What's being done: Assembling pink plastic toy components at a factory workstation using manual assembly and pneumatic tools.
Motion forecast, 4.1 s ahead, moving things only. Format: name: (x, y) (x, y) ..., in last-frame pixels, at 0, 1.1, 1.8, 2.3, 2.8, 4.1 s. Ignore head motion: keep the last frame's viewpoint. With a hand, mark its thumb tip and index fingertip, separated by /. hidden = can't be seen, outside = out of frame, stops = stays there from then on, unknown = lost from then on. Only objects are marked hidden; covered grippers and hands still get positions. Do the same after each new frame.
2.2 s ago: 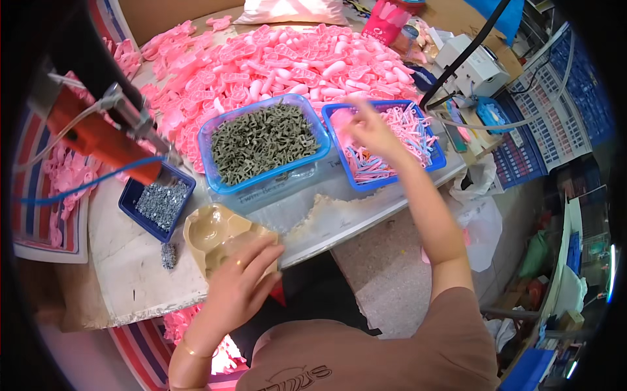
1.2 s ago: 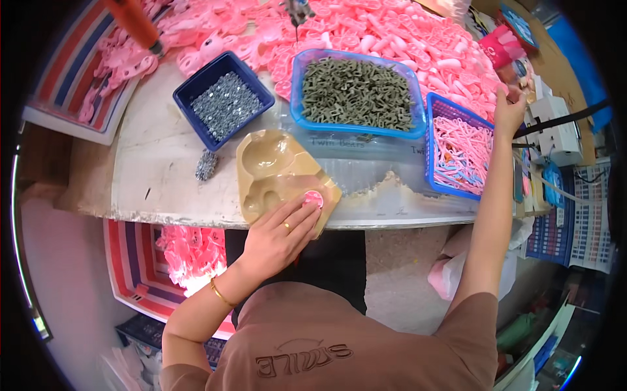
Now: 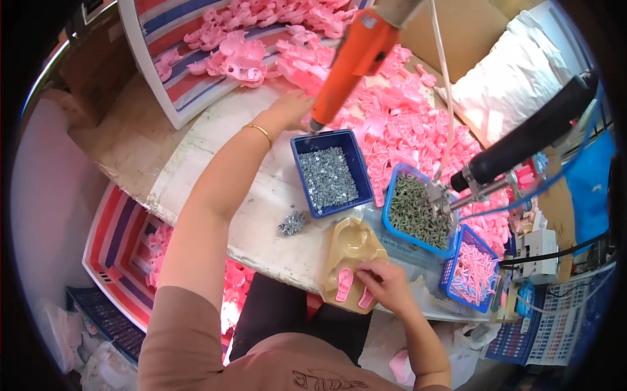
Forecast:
pink toy animal body shell: hidden (360, 262) (354, 260) (351, 261) (350, 261) (348, 254)
small olive-gray plastic connector: hidden hidden hidden hidden (418, 205) (374, 263)
left hand: (310, 121)/(318, 98) (328, 270)/(324, 221) (353, 289)/(370, 257) (352, 288)/(365, 259) (351, 289)/(366, 258) (374, 257)/(374, 255)
right hand: (360, 276)/(359, 269) (366, 293)/(379, 260) (369, 297)/(382, 266) (418, 240)/(421, 230) (417, 207)/(416, 206) (458, 246)/(461, 245)

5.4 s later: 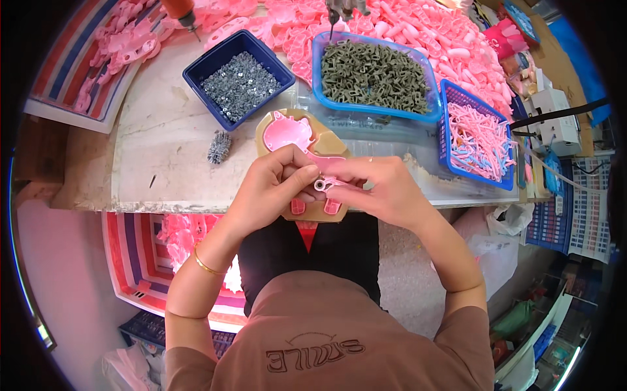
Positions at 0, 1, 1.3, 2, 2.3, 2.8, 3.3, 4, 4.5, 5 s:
orange electric screwdriver: (178, 8) (178, 8) (178, 8) (178, 8) (178, 8) (178, 8) outside outside outside (304, 21)
small olive-gray plastic connector: (319, 184) (299, 176) (293, 174) hidden hidden hidden (295, 176) stops
thin pink plastic link rod: (334, 182) (311, 178) (307, 177) (312, 179) (315, 180) (316, 178) (308, 177) stops
left hand: (314, 167)/(312, 173) (258, 140)/(264, 134) (270, 162)/(271, 152) (289, 197)/(296, 178) (291, 202)/(300, 181) (288, 198)/(298, 177) (226, 110)/(220, 114) (255, 97)/(251, 91) (284, 130)/(276, 124) (301, 157)/(292, 148)
right hand: (332, 192)/(327, 178) (315, 184)/(313, 172) (308, 183)/(307, 171) (310, 182)/(309, 172) (337, 187)/(341, 177) (334, 182)/(340, 177) (172, 53)/outside (200, 21)/outside (224, 53)/(226, 28) (252, 83)/(245, 59)

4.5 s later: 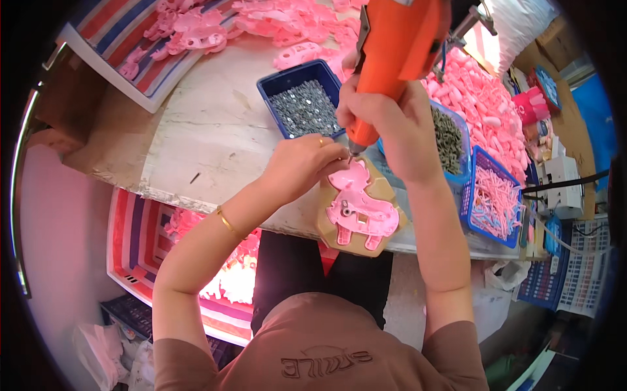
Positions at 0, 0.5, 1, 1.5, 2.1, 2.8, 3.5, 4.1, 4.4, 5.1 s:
orange electric screwdriver: (392, 59) (419, 96) (452, 118) (474, 157) (458, 160) (393, 96) stops
black pneumatic screwdriver with blue hose: (465, 22) (465, 22) (465, 22) (465, 22) (465, 22) (465, 22) (459, 132) (455, 116) (465, 60) outside
pink toy animal body shell: (359, 203) (359, 203) (359, 203) (363, 201) (360, 200) (366, 204) (362, 204) (364, 204) (358, 219) hidden
pink toy rear leg: (372, 241) (372, 241) (372, 241) (372, 241) (372, 241) (372, 241) (372, 241) (372, 241) (365, 263) hidden
pink toy front leg: (344, 236) (344, 236) (344, 236) hidden hidden hidden hidden hidden (330, 259) hidden
left hand: (343, 166)/(337, 159) (355, 194)/(350, 185) (361, 203)/(356, 195) (378, 232)/(378, 214) (366, 228)/(367, 213) (351, 234)/(356, 217) (348, 240)/(360, 213) (343, 236)/(351, 216) (324, 251)/(330, 239) (326, 248)/(339, 216)
right hand: (349, 95)/(345, 68) (364, 131)/(357, 105) (391, 142)/(381, 112) (410, 189)/(406, 151) (403, 181)/(408, 163) (443, 152)/(444, 99) (464, 77)/outside (459, 110)/(479, 75) (545, 21)/(511, 6) (466, 116)/(467, 117)

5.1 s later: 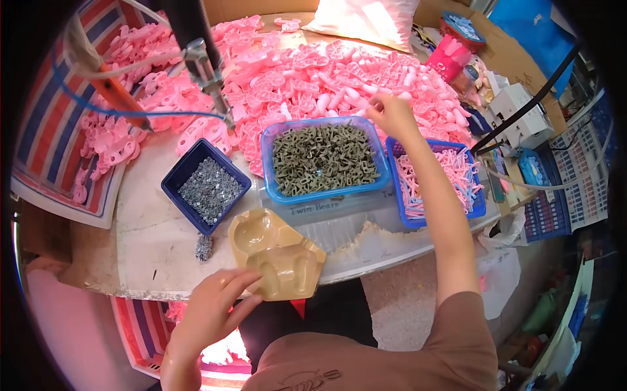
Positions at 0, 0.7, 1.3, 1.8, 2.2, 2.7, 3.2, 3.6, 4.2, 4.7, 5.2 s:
pink toy animal body shell: hidden hidden hidden hidden hidden hidden (151, 143) (151, 232) (253, 264) (271, 258) (276, 256)
pink toy rear leg: (375, 106) (281, 272) (284, 277) (299, 263) (299, 285) stops
pink toy front leg: hidden hidden (362, 99) (299, 202) (269, 277) (270, 286) stops
left hand: (255, 305)/(254, 276) (287, 279)/(289, 260) (293, 295)/(294, 273) (304, 294)/(309, 270) (257, 304)/(258, 295) (155, 146)/(155, 133) (144, 169)/(144, 156) (136, 234)/(134, 223) (260, 295)/(246, 272) (264, 287)/(248, 257) (293, 279)/(283, 246)
right hand: (366, 110)/(370, 110) (338, 91)/(347, 85) (367, 94)/(357, 90) (307, 202)/(298, 197) (272, 273)/(267, 265) (284, 275)/(273, 258) (289, 267)/(283, 257) (260, 288)/(254, 269) (293, 280)/(277, 243) (311, 277)/(294, 236) (308, 277)/(293, 244)

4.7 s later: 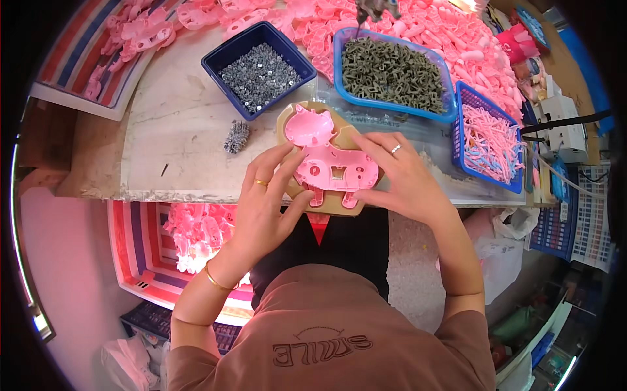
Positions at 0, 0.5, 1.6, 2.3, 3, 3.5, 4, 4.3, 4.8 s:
small olive-gray plastic connector: hidden hidden (407, 81) (378, 162) (353, 146) (350, 154) (342, 167) (327, 167) (313, 168)
thin pink plastic link rod: hidden hidden hidden hidden (455, 86) (364, 153) (355, 167) (338, 167) (337, 168)
left hand: (305, 194)/(301, 151) (340, 192)/(341, 150) (343, 179)/(344, 142) (366, 155)/(372, 152) (342, 134)/(348, 136) (344, 140)/(350, 142) (335, 149)/(345, 153) (316, 148)/(324, 150) (294, 167)/(299, 154)
right hand: (361, 194)/(357, 141) (355, 194)/(352, 151) (402, 79)/(398, 82) (473, 123)/(472, 116) (458, 102)/(453, 93) (371, 159)/(370, 149) (360, 175)/(358, 166) (341, 173)/(338, 157) (326, 173)/(326, 165)

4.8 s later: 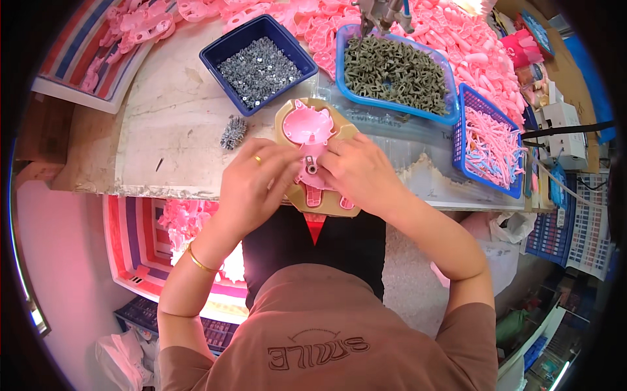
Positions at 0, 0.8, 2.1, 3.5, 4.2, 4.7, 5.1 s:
orange electric screwdriver: outside outside outside (368, 16) (433, 98) (427, 79) (200, 3)
pink toy animal body shell: (315, 149) (315, 149) (315, 149) (315, 149) (329, 154) stops
small olive-gray plastic connector: (312, 166) hidden (294, 165) hidden hidden hidden hidden
left hand: (293, 166)/(298, 152) (307, 194)/(312, 170) (270, 93)/(264, 90) (325, 161)/(317, 144) (339, 190)/(337, 169) (341, 190)/(336, 168) (319, 191)/(320, 150)
right hand: (324, 172)/(326, 163) (354, 172)/(361, 169) (255, 11)/outside (295, 72)/(287, 40) (374, 123)/(374, 104) (368, 105)/(370, 86) unknown

